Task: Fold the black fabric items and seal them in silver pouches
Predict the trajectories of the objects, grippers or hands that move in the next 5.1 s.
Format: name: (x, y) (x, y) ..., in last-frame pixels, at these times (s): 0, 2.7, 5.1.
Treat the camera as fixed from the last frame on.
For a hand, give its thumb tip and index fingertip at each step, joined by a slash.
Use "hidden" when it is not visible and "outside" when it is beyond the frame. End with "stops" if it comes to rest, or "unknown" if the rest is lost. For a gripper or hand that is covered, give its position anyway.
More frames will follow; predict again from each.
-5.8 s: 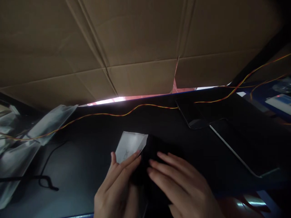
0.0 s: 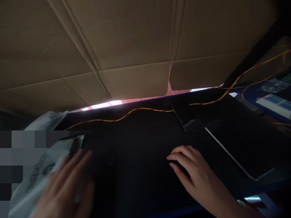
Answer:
right hand: (174, 164)/(166, 161) (157, 170)/(155, 148) (168, 182)/(154, 166)

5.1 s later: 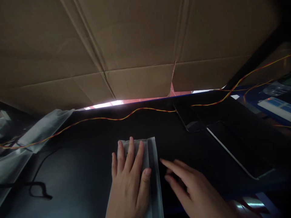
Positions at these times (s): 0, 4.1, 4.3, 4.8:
translucent silver pouch: (139, 176) (53, 164) stops
left hand: (140, 168)/(143, 145) (134, 180)/(134, 162) (129, 172)/(125, 148) (148, 207)/(146, 163)
right hand: (170, 178)/(157, 164) (168, 169)/(162, 149) (168, 174)/(162, 147) (168, 159)/(165, 136)

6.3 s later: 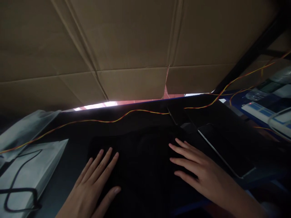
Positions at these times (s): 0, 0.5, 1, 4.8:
black fabric item: (139, 171) (139, 169) (140, 171) (136, 180)
left hand: (115, 187)/(115, 158) (111, 185)/(113, 157) (116, 163)/(117, 140) unknown
right hand: (177, 169)/(168, 161) (180, 183)/(171, 173) (160, 154)/(157, 135) (161, 181)/(145, 179)

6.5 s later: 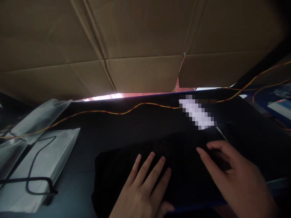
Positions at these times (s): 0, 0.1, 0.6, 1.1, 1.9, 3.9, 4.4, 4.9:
translucent silver pouch: (43, 167) (43, 167) (43, 167) (43, 167) (43, 167) hidden (95, 180) hidden
black fabric item: (152, 171) (155, 171) (147, 171) (148, 173) (139, 178) (143, 170) (144, 170) (157, 184)
left hand: (171, 202)/(171, 170) (174, 203)/(175, 169) (119, 184)/(129, 161) (113, 188)/(126, 161) (108, 179)/(117, 167) unknown
right hand: (200, 150)/(204, 150) (196, 150)/(200, 150) (187, 167)/(172, 156) (181, 155)/(191, 164) (162, 173)/(147, 164) (134, 175)/(124, 167) (136, 183)/(127, 186) (155, 206)/(142, 196)

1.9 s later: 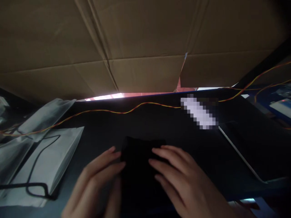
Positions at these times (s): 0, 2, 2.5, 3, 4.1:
translucent silver pouch: (47, 165) hidden (102, 175) hidden (120, 169)
black fabric item: (143, 174) (147, 167) (147, 167) (159, 182) (147, 170)
right hand: (165, 170)/(151, 161) (138, 172)/(127, 164) (140, 180)/(131, 182) (158, 203)/(145, 193) (132, 193)/(126, 177)

